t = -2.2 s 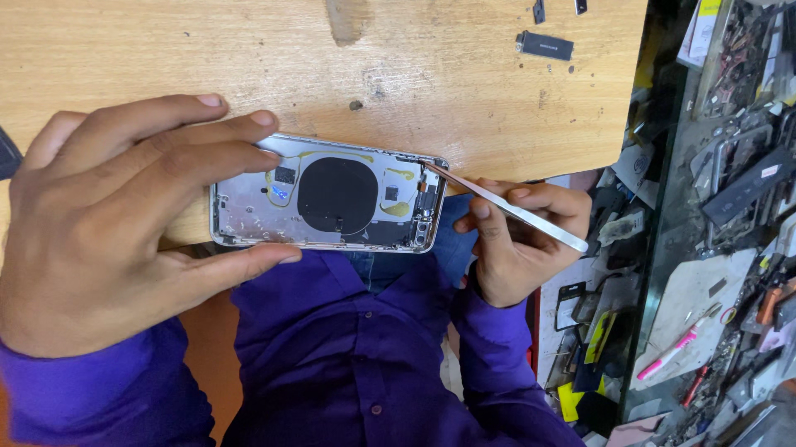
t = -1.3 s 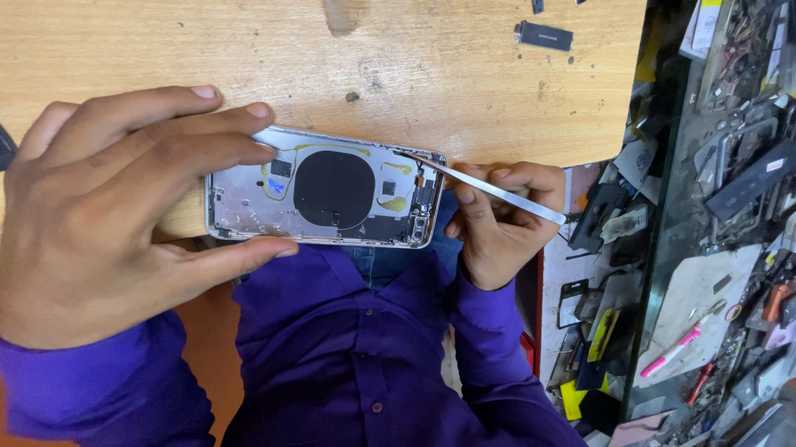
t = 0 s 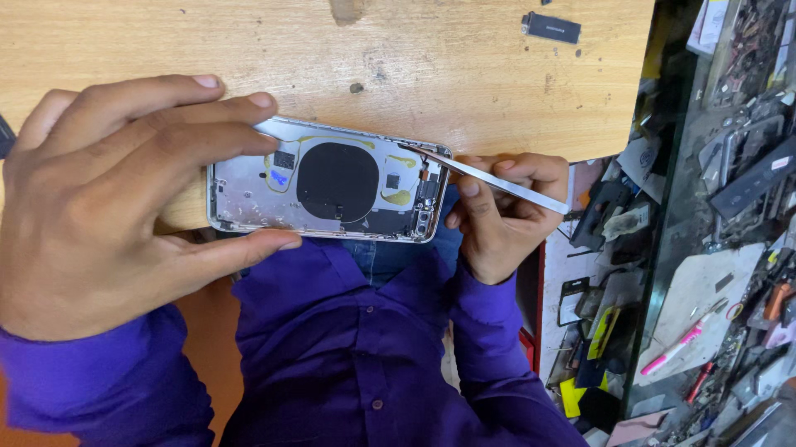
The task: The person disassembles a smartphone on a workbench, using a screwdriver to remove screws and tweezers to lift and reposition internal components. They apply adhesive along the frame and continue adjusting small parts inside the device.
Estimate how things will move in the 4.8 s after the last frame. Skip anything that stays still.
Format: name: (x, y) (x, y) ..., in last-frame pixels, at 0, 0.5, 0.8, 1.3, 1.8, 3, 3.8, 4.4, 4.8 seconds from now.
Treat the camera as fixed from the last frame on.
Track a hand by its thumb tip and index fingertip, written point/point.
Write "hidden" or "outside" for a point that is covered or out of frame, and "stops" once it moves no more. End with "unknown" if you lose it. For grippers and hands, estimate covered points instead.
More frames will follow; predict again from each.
metal tweezers: (488, 178) (484, 176) (485, 181) (482, 181) (511, 181) (516, 181) (517, 193) (511, 213) (520, 215)
left hand: (283, 233)/(256, 144) (278, 242)/(258, 145) (272, 241)/(252, 140) (270, 241)/(251, 142) (268, 236)/(251, 138) (270, 235)/(265, 122) (262, 228)/(265, 114) (264, 227)/(261, 116) (263, 226)/(259, 119)
right hand: (470, 174)/(514, 169) (464, 171)/(508, 167) (473, 182)/(509, 169) (477, 186)/(504, 177) (505, 182)/(531, 176) (503, 179)/(549, 162) (504, 192)/(549, 179) (502, 211)/(547, 199) (507, 214)/(549, 207)

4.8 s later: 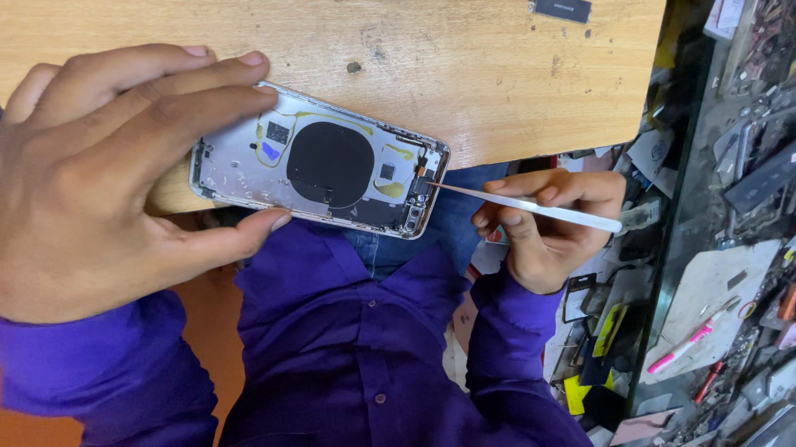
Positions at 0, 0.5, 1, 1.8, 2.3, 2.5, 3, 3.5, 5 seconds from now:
open silver smartphone housing: (320, 160) (320, 158) (319, 158) (321, 159) (322, 160) (321, 162) (321, 160) (320, 162) (292, 146)
metal tweezers: (524, 205) (511, 198) (509, 193) (513, 198) (524, 203) (519, 199) (514, 190) (503, 193) (450, 213)
left hand: (262, 210)/(258, 98) (262, 210)/(261, 96) (263, 209)/(259, 98) (264, 213)/(260, 101) (263, 214)/(263, 102) (265, 215)/(265, 103) (263, 211)/(263, 102) (262, 216)/(262, 103) (279, 207)/(242, 63)
right hand: (510, 203)/(554, 197) (500, 197)/(541, 189) (496, 192)/(538, 184) (502, 197)/(545, 188) (509, 202)/(556, 194) (502, 196)/(550, 187) (498, 196)/(535, 180) (495, 197)/(532, 179) (441, 217)/(477, 189)

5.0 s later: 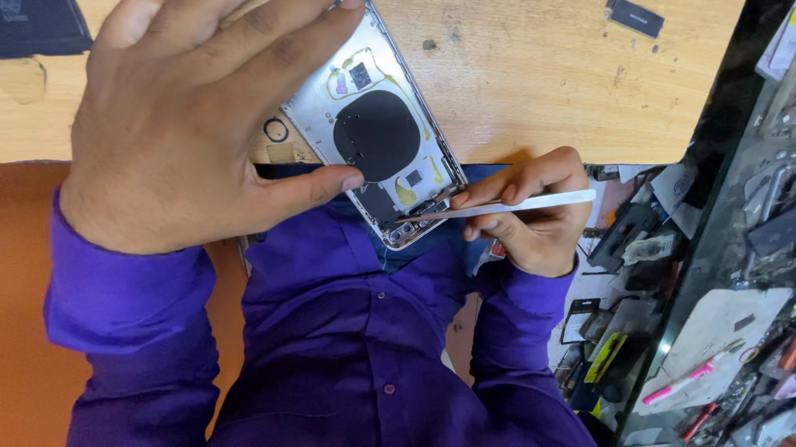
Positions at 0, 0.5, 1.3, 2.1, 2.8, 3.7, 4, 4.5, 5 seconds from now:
metal tweezers: (496, 207) (506, 210) (488, 211) (497, 209) (492, 211) (487, 220) (489, 220) stops
right hand: (488, 210)/(525, 188) (497, 213)/(532, 188) (483, 217)/(515, 189) (492, 214)/(526, 188) (487, 219)/(521, 190) (484, 228)/(516, 198) (487, 226)/(520, 199) (493, 230)/(532, 207) (488, 228)/(526, 204)

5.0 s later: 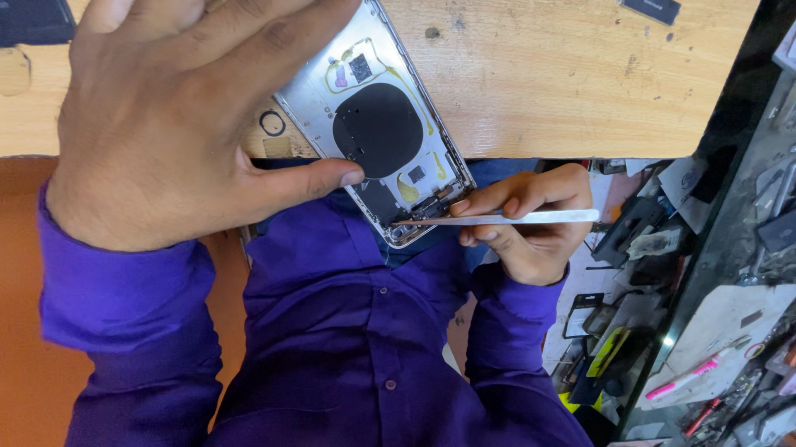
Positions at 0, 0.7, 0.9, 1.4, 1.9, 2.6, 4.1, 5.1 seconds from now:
metal tweezers: (496, 220) (489, 221) (489, 222) (482, 227) (473, 245) (470, 242) (495, 253) (524, 241)
right hand: (492, 222)/(532, 198) (483, 223)/(525, 200) (484, 223)/(525, 202) (475, 231)/(517, 207) (467, 246)/(506, 231) (464, 244)/(508, 229) (489, 257)/(528, 245) (517, 234)/(544, 233)

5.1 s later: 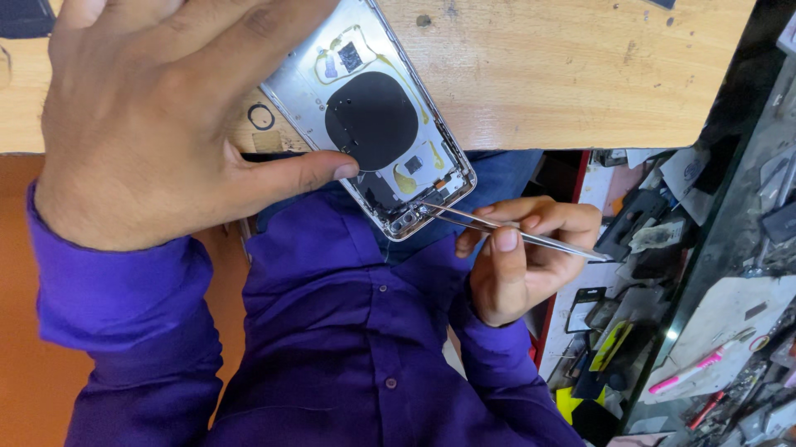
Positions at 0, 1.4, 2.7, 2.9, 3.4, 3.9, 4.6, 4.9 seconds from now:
open silver smartphone housing: (357, 102) (355, 103) (357, 101) (357, 100) (357, 100) (359, 100) (357, 95) (359, 85)
metal tweezers: (516, 233) (512, 231) (514, 214) (508, 218) (512, 230) (517, 219) (517, 213) (498, 211)
left hand: (326, 171)/(317, 0) (323, 171)/(314, 9) (325, 176)/(311, 20) (325, 178)/(313, 21) (329, 178)/(313, 21) (328, 177)/(314, 24) (327, 167)/(328, 54) (316, 154)/(326, 93)
right hand: (509, 226)/(537, 225) (495, 224)/(525, 221) (509, 210)/(527, 204) (494, 215)/(517, 209) (492, 220)/(521, 217) (507, 214)/(529, 209) (506, 206)/(526, 201) (483, 202)/(510, 202)

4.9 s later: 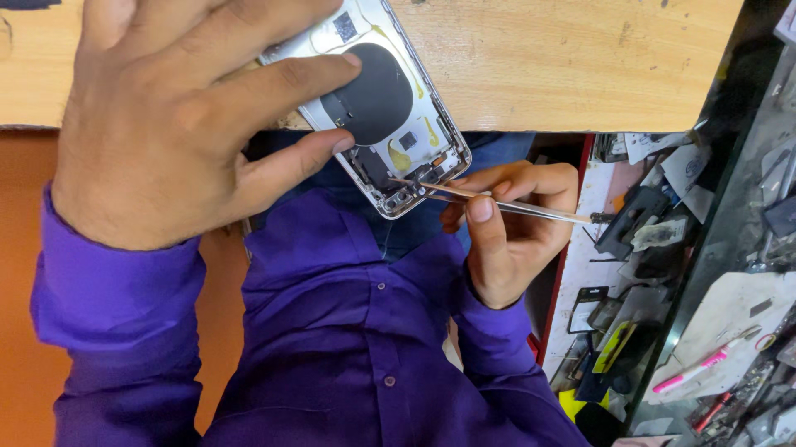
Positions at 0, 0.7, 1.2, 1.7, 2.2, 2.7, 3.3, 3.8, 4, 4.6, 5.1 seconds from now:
metal tweezers: (495, 204) (504, 211) (509, 212) (498, 217) (498, 228) (494, 218) (478, 214) (526, 201) (586, 210) (623, 266) (605, 264)
tiny metal phone component: hidden (411, 192) (411, 192) (411, 192) (411, 192) (401, 195) (375, 234) hidden hidden hidden hidden
left hand: (312, 147)/(320, 84) (323, 137)/(326, 72) (323, 144)/(326, 75) (322, 149)/(325, 74) (322, 148)/(325, 76) (324, 148)/(327, 77) (326, 145)/(330, 72) (324, 143)/(330, 73) (322, 148)/(331, 89) (418, 259)/(418, 206) (399, 282)/(365, 271)
right hand: (480, 195)/(508, 194) (482, 200)/(500, 203) (491, 200)/(508, 200) (480, 208)/(502, 206) (471, 215)/(501, 215) (476, 207)/(501, 209) (472, 202)/(489, 207) (548, 203)/(544, 199) (622, 209)/(601, 202) (656, 296)/(636, 263) (634, 276)/(613, 249)

